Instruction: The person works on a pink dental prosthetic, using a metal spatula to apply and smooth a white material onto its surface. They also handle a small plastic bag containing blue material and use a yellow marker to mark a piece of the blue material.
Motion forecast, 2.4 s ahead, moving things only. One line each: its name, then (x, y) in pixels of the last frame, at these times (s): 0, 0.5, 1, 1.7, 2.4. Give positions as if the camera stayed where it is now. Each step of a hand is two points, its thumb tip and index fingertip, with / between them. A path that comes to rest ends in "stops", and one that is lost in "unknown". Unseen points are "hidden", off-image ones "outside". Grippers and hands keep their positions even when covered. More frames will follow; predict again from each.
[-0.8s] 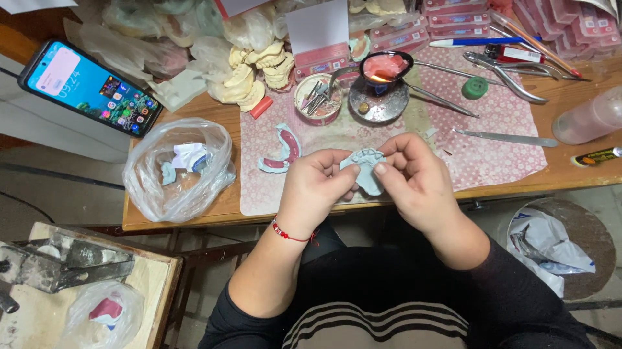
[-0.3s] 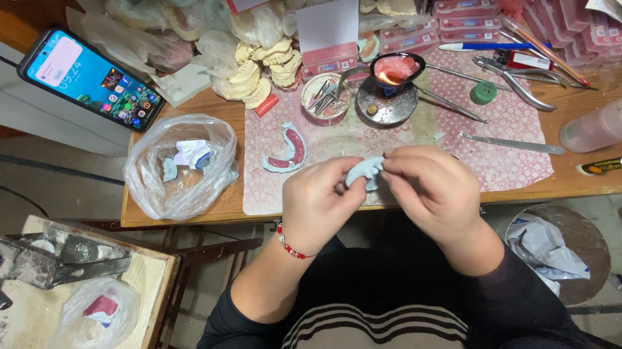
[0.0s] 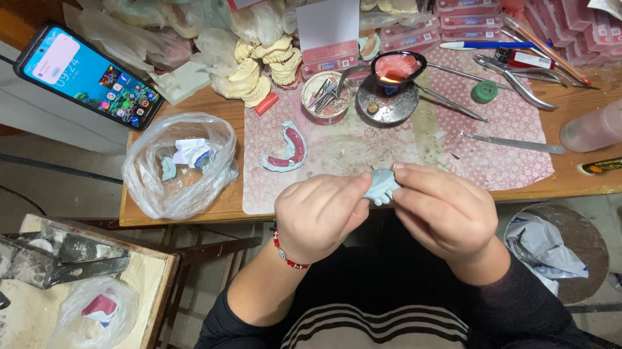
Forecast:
light blue dental cast with teeth: (381, 186) (383, 197) (375, 196) (366, 186) (252, 116)
left hand: (366, 194)/(372, 176) (369, 206)/(372, 190) (368, 203)/(365, 183) (357, 189)/(355, 168) (157, 181)/(143, 175)
right hand: (390, 206)/(392, 199) (386, 210)/(392, 211) (388, 205)/(390, 194) (385, 197)/(385, 156) (268, 122)/(266, 101)

